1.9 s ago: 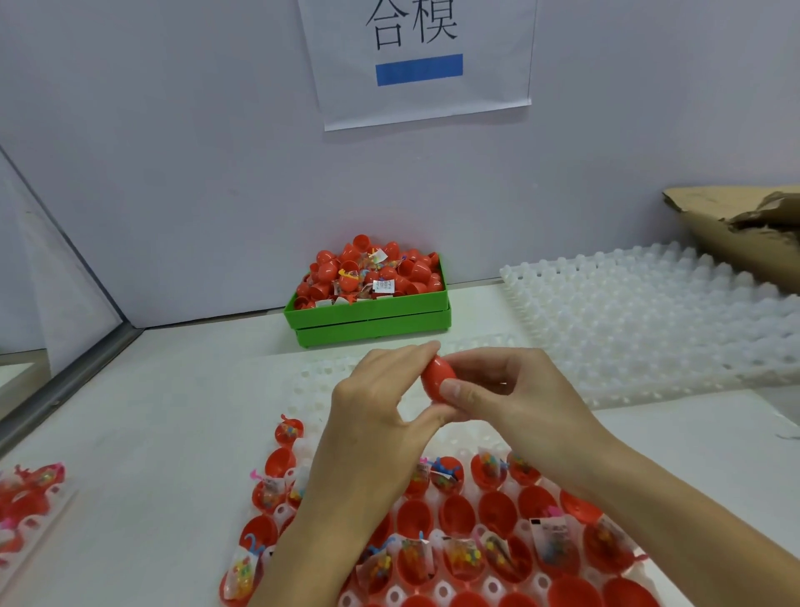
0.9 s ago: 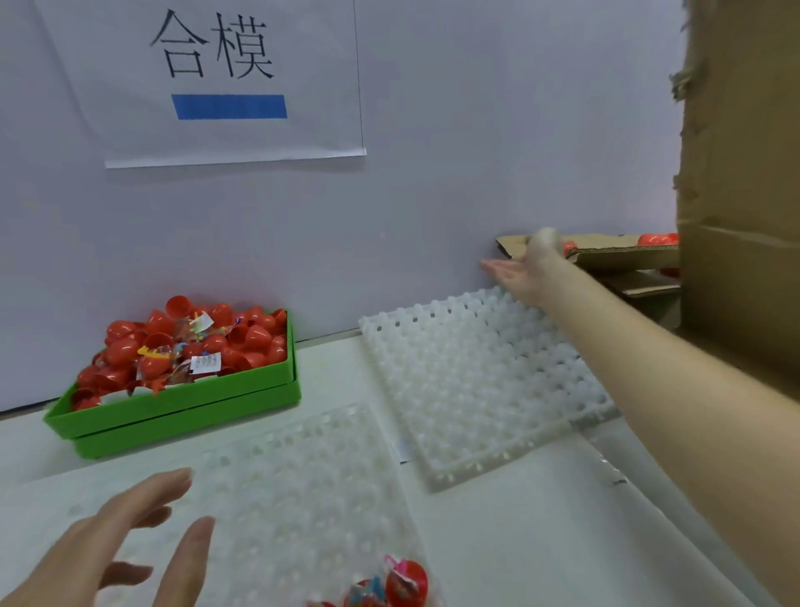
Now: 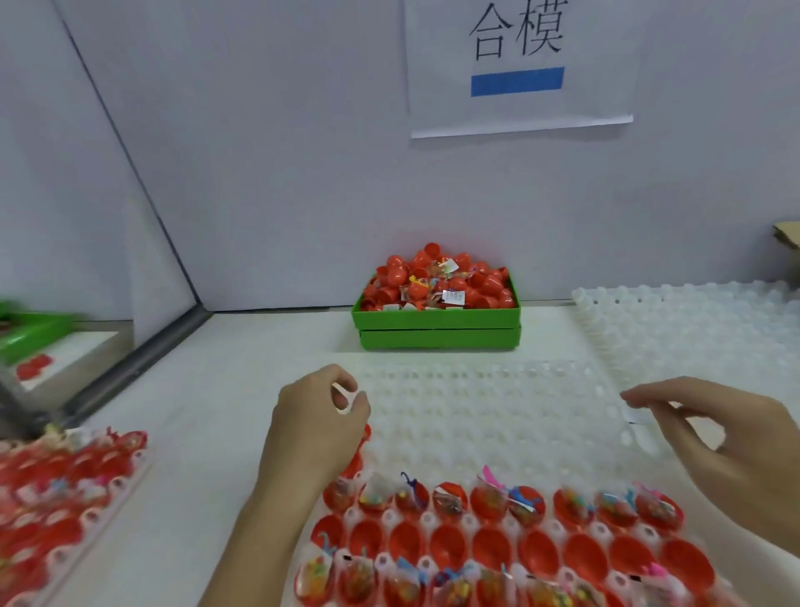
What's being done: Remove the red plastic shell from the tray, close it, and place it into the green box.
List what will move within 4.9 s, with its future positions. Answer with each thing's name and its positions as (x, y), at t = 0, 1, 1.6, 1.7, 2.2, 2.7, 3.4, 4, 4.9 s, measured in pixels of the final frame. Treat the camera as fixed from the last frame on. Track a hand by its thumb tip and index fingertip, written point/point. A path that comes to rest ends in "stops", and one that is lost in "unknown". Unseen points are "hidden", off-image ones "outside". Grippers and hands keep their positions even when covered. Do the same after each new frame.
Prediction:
red plastic egg shell: (359, 449) (527, 420) (569, 447) (567, 445) (569, 447) (573, 448) (598, 427) (609, 426) (598, 428)
left hand: (358, 384)/(358, 389) (530, 433)/(544, 374) (596, 462)/(585, 391) (600, 462)/(585, 394) (599, 465)/(589, 430) (600, 460)/(598, 433) (600, 465)/(580, 398) (603, 451)/(600, 389) (597, 448)/(585, 395)
right hand: (649, 404)/(623, 405) (626, 421)/(605, 392) (597, 461)/(584, 423) (593, 453)/(587, 421) (594, 452)/(580, 427) (592, 449)/(592, 421) (620, 437)/(595, 401) (603, 441)/(622, 391) (597, 439)/(580, 400)

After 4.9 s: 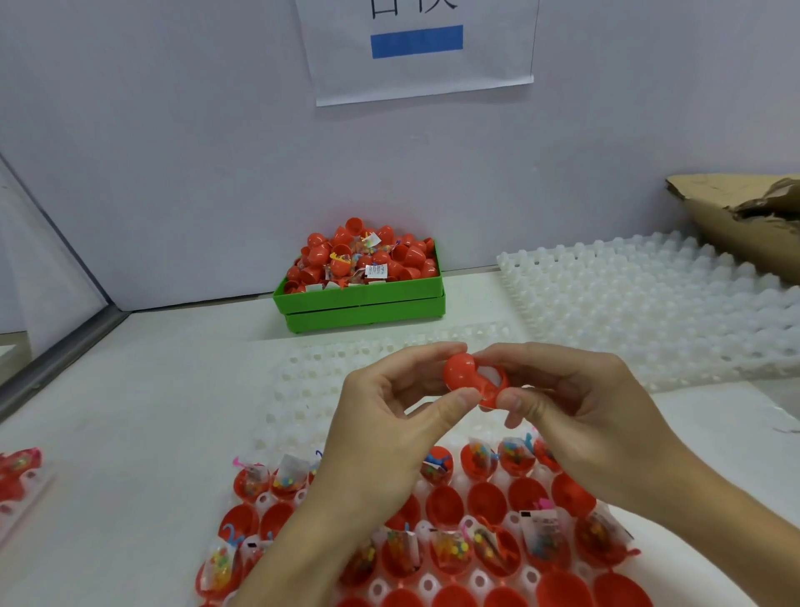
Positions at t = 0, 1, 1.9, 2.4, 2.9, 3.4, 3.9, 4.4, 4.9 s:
red plastic egg shell: (474, 379) (479, 395) (479, 391) (480, 397) (478, 391) (485, 394) (478, 395) (476, 397) (466, 393)
left hand: (481, 399)/(473, 350) (462, 411)/(482, 367) (485, 402)/(504, 370) (492, 412)/(508, 371) (489, 403)/(516, 377) (493, 411)/(509, 364) (482, 423)/(486, 372) (484, 421)/(490, 369) (490, 409)/(503, 375)
right hand: (490, 391)/(466, 355) (496, 405)/(473, 390) (489, 400)/(487, 371) (490, 410)/(490, 384) (486, 406)/(491, 381) (493, 402)/(496, 388) (486, 402)/(476, 370) (486, 397)/(476, 374) (476, 398)/(459, 368)

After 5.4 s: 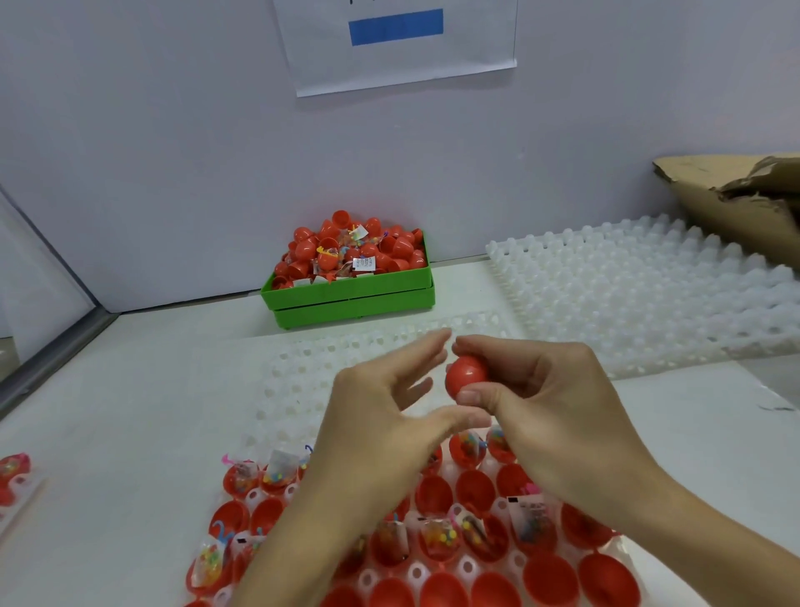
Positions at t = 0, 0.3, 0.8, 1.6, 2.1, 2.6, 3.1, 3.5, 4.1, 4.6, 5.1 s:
red plastic egg shell: (466, 377) (463, 380) (465, 384) (461, 369) (453, 360) (448, 372) (445, 355) (517, 284) hidden hidden hidden
left hand: (488, 422)/(476, 332) (476, 420)/(466, 333) (467, 401)/(486, 361) (461, 385)/(454, 354) (434, 339)/(486, 372) (482, 394)/(448, 362) (459, 378)/(460, 344) (423, 361)/(418, 326) (394, 354)/(397, 324) (385, 376)/(393, 393) (396, 391)/(397, 412)
right hand: (458, 392)/(441, 344) (464, 404)/(461, 290) (469, 404)/(448, 329) (468, 386)/(463, 354) (465, 364)/(463, 343) (458, 367)/(452, 344) (450, 360)/(437, 328) (510, 288)/(499, 275) (700, 133)/(686, 150) (519, 316)/(500, 320) (535, 412)/(498, 388)

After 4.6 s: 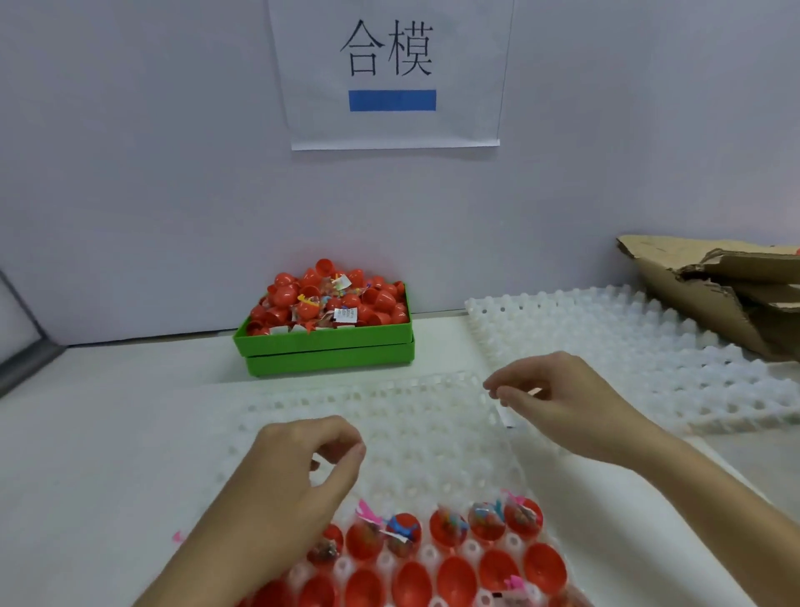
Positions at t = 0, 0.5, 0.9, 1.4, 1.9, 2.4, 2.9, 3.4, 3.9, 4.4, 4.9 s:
red egg shell with pink toy: (534, 542) (534, 542) (527, 532) (514, 484) (457, 453) (451, 452) (451, 458) (462, 468) (463, 456) (455, 443) (455, 444)
left hand: (363, 446)/(371, 466) (376, 467)/(374, 487) (383, 476)/(374, 489) (415, 472)/(406, 451) (468, 493)/(462, 433) (462, 495)/(472, 423) (460, 497)/(469, 431) (467, 507)/(483, 441) (468, 500)/(469, 419) (456, 478)/(440, 425) (468, 477)/(454, 434)
right hand: (500, 384)/(481, 387) (519, 496)/(482, 467) (514, 556)/(457, 471) (509, 497)/(470, 424) (459, 473)/(459, 398) (460, 480)/(464, 425) (476, 444)/(464, 414) (489, 433)/(483, 405) (507, 416)/(499, 372) (482, 476)/(466, 439) (462, 478)/(479, 427)

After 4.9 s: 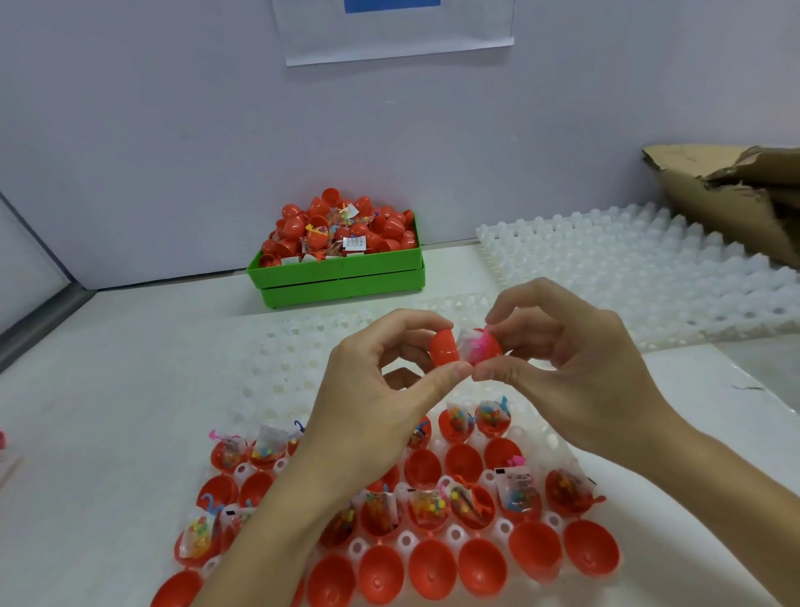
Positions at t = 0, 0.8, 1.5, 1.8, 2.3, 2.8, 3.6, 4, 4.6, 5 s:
left hand: (474, 367)/(460, 331) (473, 363)/(469, 325) (473, 361)/(476, 326) (472, 359)/(475, 325) (474, 377)/(474, 332) (466, 363)/(468, 330) (470, 373)/(477, 329) (472, 371)/(471, 330) (466, 374)/(475, 330) (460, 375)/(462, 331)
right hand: (468, 368)/(485, 323) (486, 368)/(457, 339) (481, 363)/(461, 333) (478, 363)/(464, 333) (472, 378)/(479, 326) (475, 377)/(464, 332) (481, 367)/(465, 326) (479, 370)/(465, 333) (479, 371)/(463, 343) (474, 368)/(464, 333)

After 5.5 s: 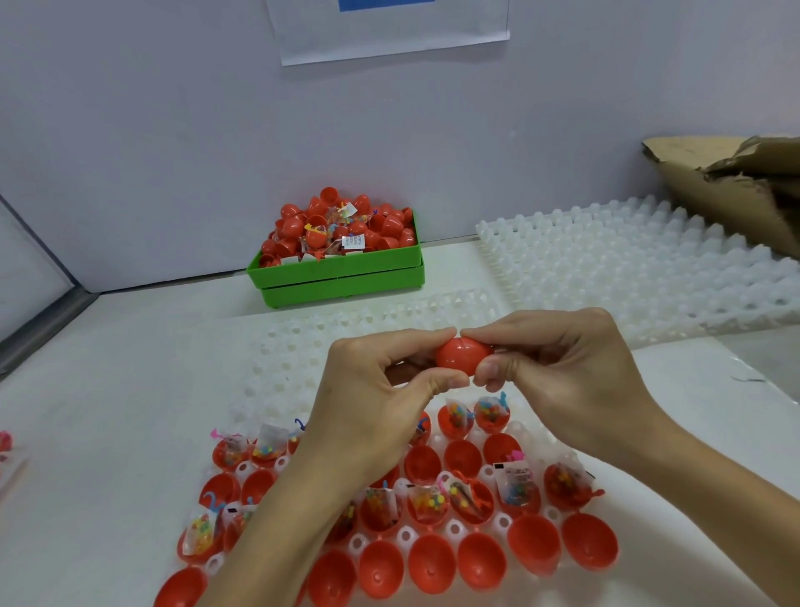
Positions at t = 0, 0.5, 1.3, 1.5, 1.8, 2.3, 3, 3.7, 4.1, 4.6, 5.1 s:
red egg shell with pink toy: (462, 355) (465, 366) (458, 350) (460, 347) (459, 349) (458, 358) (460, 361) (460, 352) (461, 360) (454, 354) (466, 339)
left hand: (464, 375)/(466, 330) (469, 379)/(472, 355) (459, 371)/(460, 322) (463, 369)/(465, 310) (461, 372)/(464, 311) (461, 374)/(459, 320) (461, 375)/(461, 328) (487, 395)/(460, 291) (476, 386)/(474, 321) (469, 370)/(472, 315) (452, 346)/(457, 316)
right hand: (478, 367)/(460, 336) (483, 372)/(456, 344) (469, 357)/(458, 326) (472, 354)/(466, 328) (472, 357)/(466, 328) (470, 361)/(459, 336) (476, 363)/(462, 343) (460, 373)/(440, 323) (464, 378)/(446, 341) (447, 378)/(441, 334) (467, 356)/(462, 313)

